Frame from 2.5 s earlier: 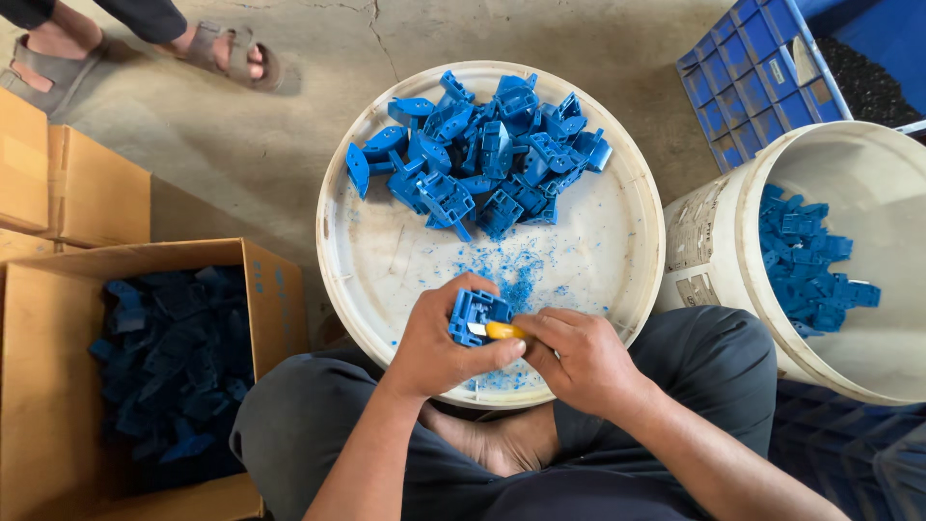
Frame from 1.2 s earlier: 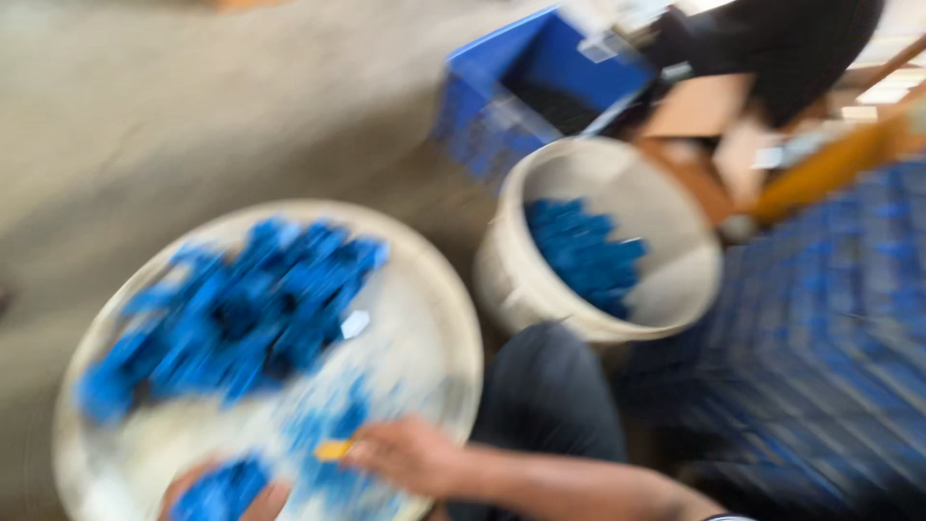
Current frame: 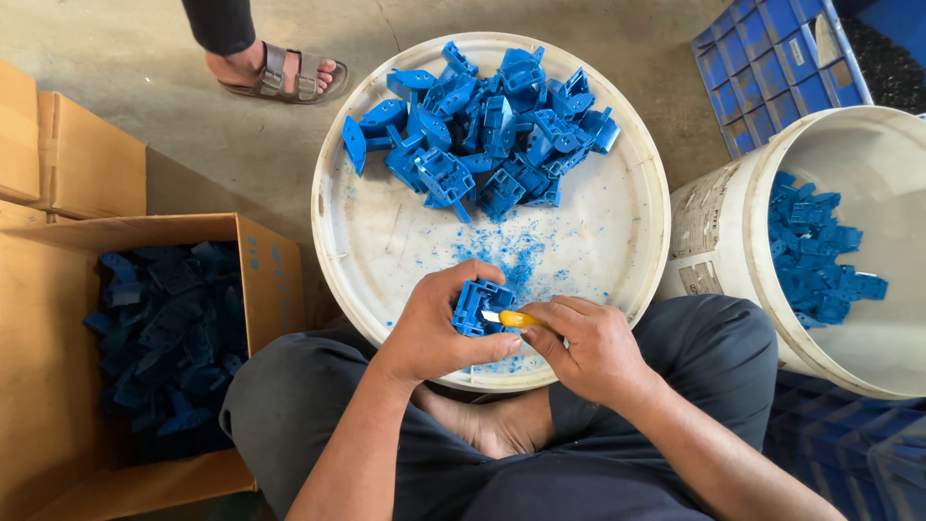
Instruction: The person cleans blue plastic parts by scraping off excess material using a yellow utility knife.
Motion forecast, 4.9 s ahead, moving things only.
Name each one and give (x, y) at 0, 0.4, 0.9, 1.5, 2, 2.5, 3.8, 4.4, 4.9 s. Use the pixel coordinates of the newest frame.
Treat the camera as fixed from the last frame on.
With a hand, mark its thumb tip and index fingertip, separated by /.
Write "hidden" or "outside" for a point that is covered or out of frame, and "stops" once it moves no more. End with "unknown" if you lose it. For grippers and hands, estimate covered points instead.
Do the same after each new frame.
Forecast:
yellow utility knife: (515, 320) (513, 319) (508, 314) (518, 311) (516, 312) (512, 306) (506, 304) (513, 300) (521, 305)
left hand: (512, 349)/(505, 292) (515, 347)/(504, 294) (518, 336)/(500, 294) (502, 325)/(493, 279) (502, 326)/(499, 285) (505, 325)/(497, 281) (525, 318)/(494, 278) (527, 315)/(495, 279) (527, 326)/(500, 284)
right hand: (526, 330)/(524, 311) (526, 330)/(522, 311) (524, 329)/(521, 306) (533, 316)/(529, 310) (528, 317)/(527, 310) (520, 316)/(516, 297) (529, 312)/(523, 309) (526, 315)/(519, 296) (535, 318)/(523, 291)

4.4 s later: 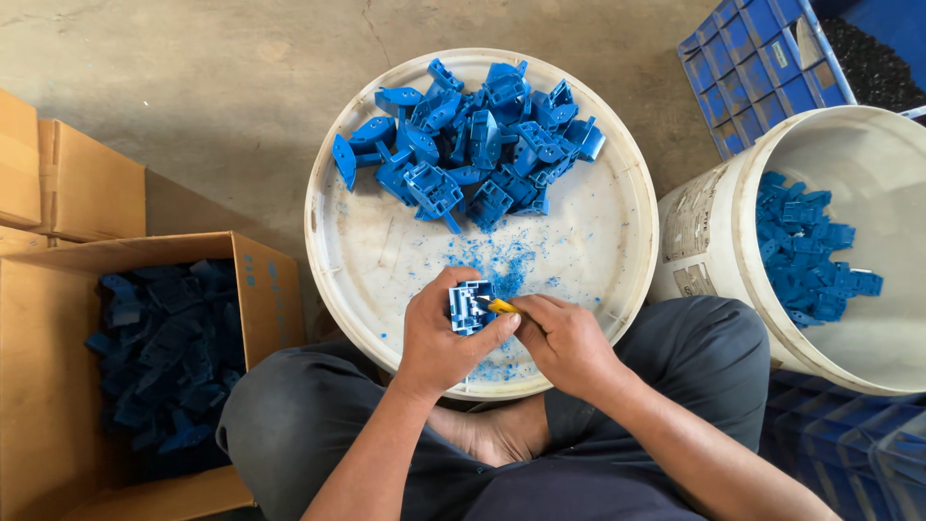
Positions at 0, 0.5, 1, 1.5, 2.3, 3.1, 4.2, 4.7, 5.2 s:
yellow utility knife: (503, 307) (511, 311) (510, 315) (509, 314) (506, 318) (505, 326) (508, 327) (538, 303) (528, 312)
blue plastic part: (472, 307) (476, 311) (479, 313) (479, 313) (476, 314) (475, 322) (476, 321) (484, 321) (474, 318)
left hand: (516, 321)/(484, 287) (516, 331)/(489, 291) (514, 336)/(491, 294) (513, 335)/(491, 294) (508, 333)/(487, 295) (496, 347)/(490, 299) (511, 350)/(493, 303) (501, 336)/(483, 296) (509, 349)/(474, 288)
right hand: (516, 321)/(509, 303) (525, 324)/(512, 297) (520, 327)/(512, 300) (520, 325)/(514, 299) (517, 329)/(507, 309) (514, 336)/(508, 326) (520, 337)/(513, 315) (543, 310)/(534, 301) (541, 319)/(524, 322)

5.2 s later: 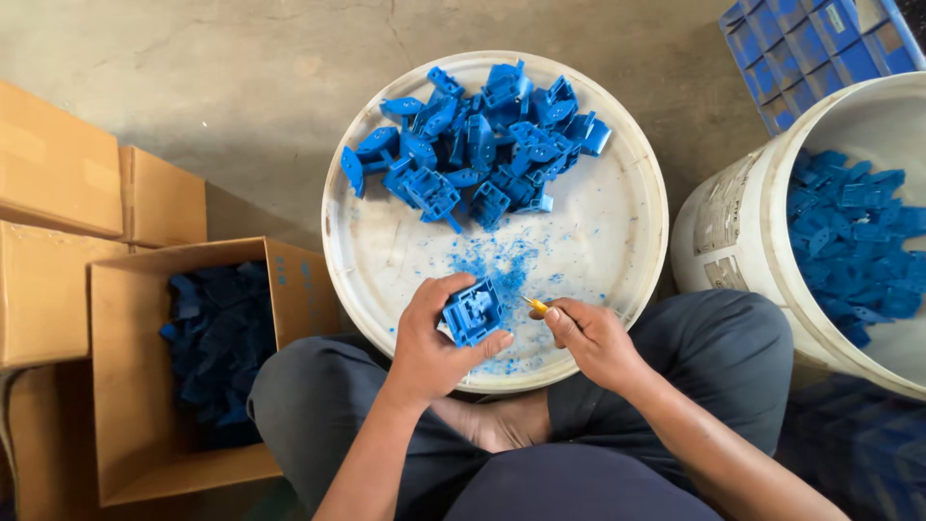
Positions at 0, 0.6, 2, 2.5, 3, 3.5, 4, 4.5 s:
yellow utility knife: (540, 307) (573, 282) (538, 306) (528, 312) (524, 321) (539, 310) (537, 323) (538, 320)
blue plastic part: (473, 313) (525, 301) (488, 321) (490, 324) (489, 321) (473, 313) (479, 319) (486, 334)
left hand: (507, 341)/(472, 284) (537, 325)/(516, 294) (489, 333)/(483, 304) (491, 337)/(485, 311) (490, 332)/(485, 305) (483, 326)/(469, 294) (496, 335)/(480, 308) (464, 297)/(476, 296)
right hand: (550, 313)/(538, 317) (551, 291)/(539, 285) (540, 312)/(527, 295) (530, 317)/(523, 305) (527, 327)/(521, 319) (542, 318)/(528, 302) (517, 330)/(516, 317) (540, 320)/(534, 313)

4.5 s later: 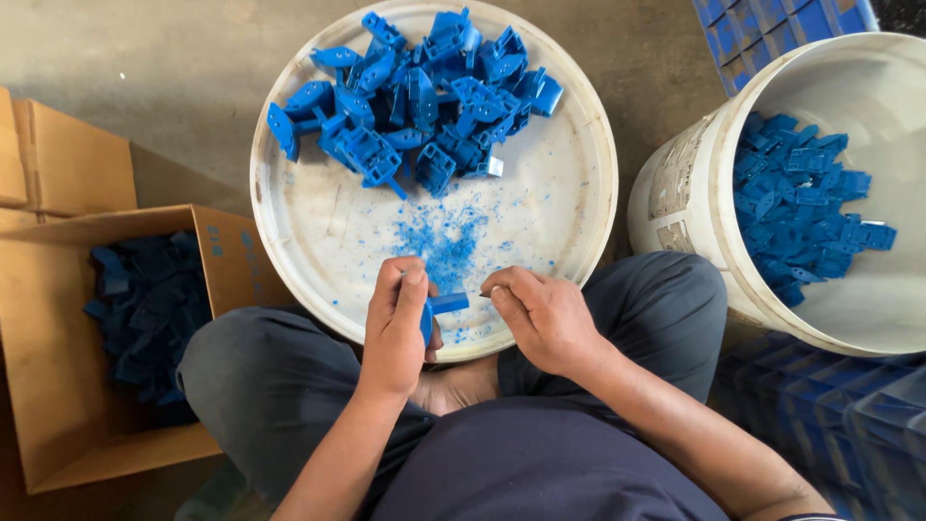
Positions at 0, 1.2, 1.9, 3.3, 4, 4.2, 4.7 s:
yellow utility knife: (492, 294) (501, 309) (502, 309) (495, 319) (516, 306) (510, 304) (561, 302)
blue plastic part: (438, 310) (451, 316) (454, 316) (447, 328) (453, 323) (457, 328) (70, 363)
left hand: (414, 271)/(429, 269) (423, 274)/(440, 292) (432, 273)/(440, 291) (415, 283)/(452, 291) (414, 281)/(455, 288) (422, 286)/(463, 294) (105, 317)/outside
right hand: (494, 293)/(488, 286) (462, 327)/(498, 312) (465, 327)/(501, 312) (462, 343)/(500, 325) (478, 329)/(494, 309) (479, 324)/(483, 303) (533, 282)/(530, 263)

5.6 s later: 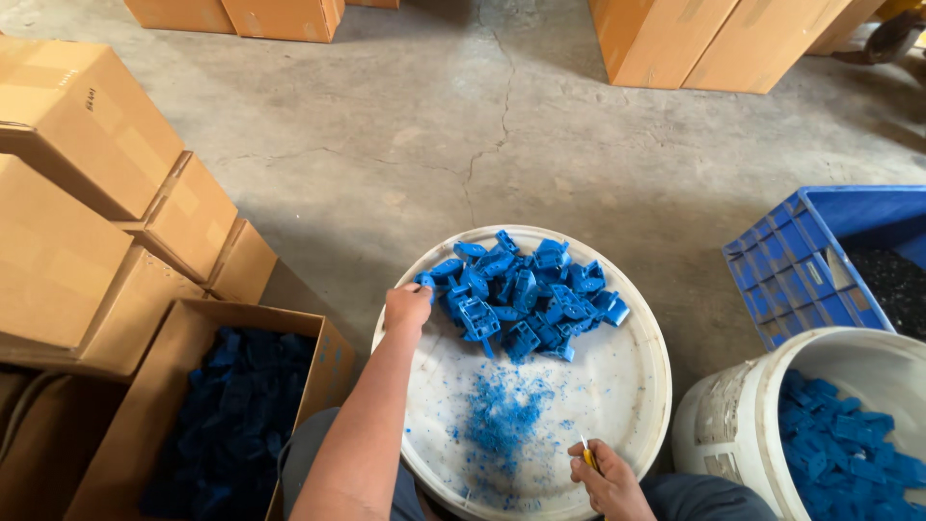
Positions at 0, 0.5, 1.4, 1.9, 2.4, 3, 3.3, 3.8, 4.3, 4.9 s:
yellow utility knife: (590, 460) (583, 469) (552, 434) (545, 430) (541, 440) (537, 458) (537, 465) (553, 419) (544, 422) (547, 427)
blue plastic part: (425, 285) (510, 401) (515, 435) (516, 438) (516, 442) (516, 442) (516, 440) (516, 424) (514, 427) (516, 433)
left hand: (428, 287)/(424, 291) (486, 402)/(478, 372) (508, 396)/(518, 404) (508, 407)/(513, 394) (508, 409)/(510, 399) (506, 411)/(509, 406) (508, 412)/(508, 407) (497, 394)/(520, 407) (497, 391)/(517, 410) (504, 395)/(514, 417)
right hand: (574, 459)/(569, 452) (579, 437)/(560, 427) (512, 476)/(536, 423) (507, 476)/(539, 428) (507, 479)/(542, 439) (503, 475)/(542, 466) (504, 473)/(546, 475) (532, 424)/(540, 423) (506, 443)/(541, 428) (508, 450)/(543, 427)

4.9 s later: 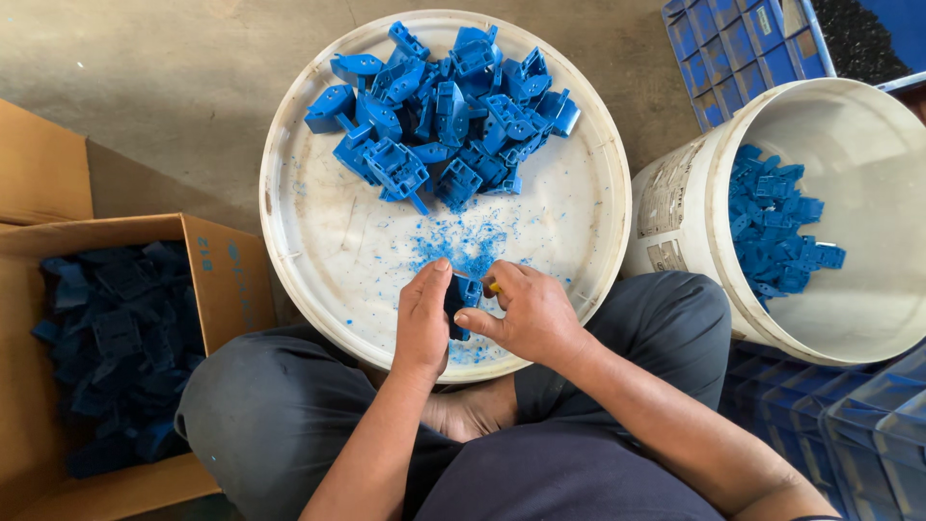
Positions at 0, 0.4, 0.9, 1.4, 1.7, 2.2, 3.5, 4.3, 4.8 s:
yellow utility knife: (495, 288) (494, 293) (495, 315) (488, 293) (487, 301) (500, 294) (494, 292) (485, 299) (479, 310)
right hand: (456, 324)/(490, 288) (459, 324)/(494, 293) (463, 327)/(496, 325) (459, 317)/(489, 291) (460, 319)/(494, 302) (467, 318)/(492, 300) (455, 330)/(484, 291) (456, 363)/(487, 299) (453, 349)/(483, 313)

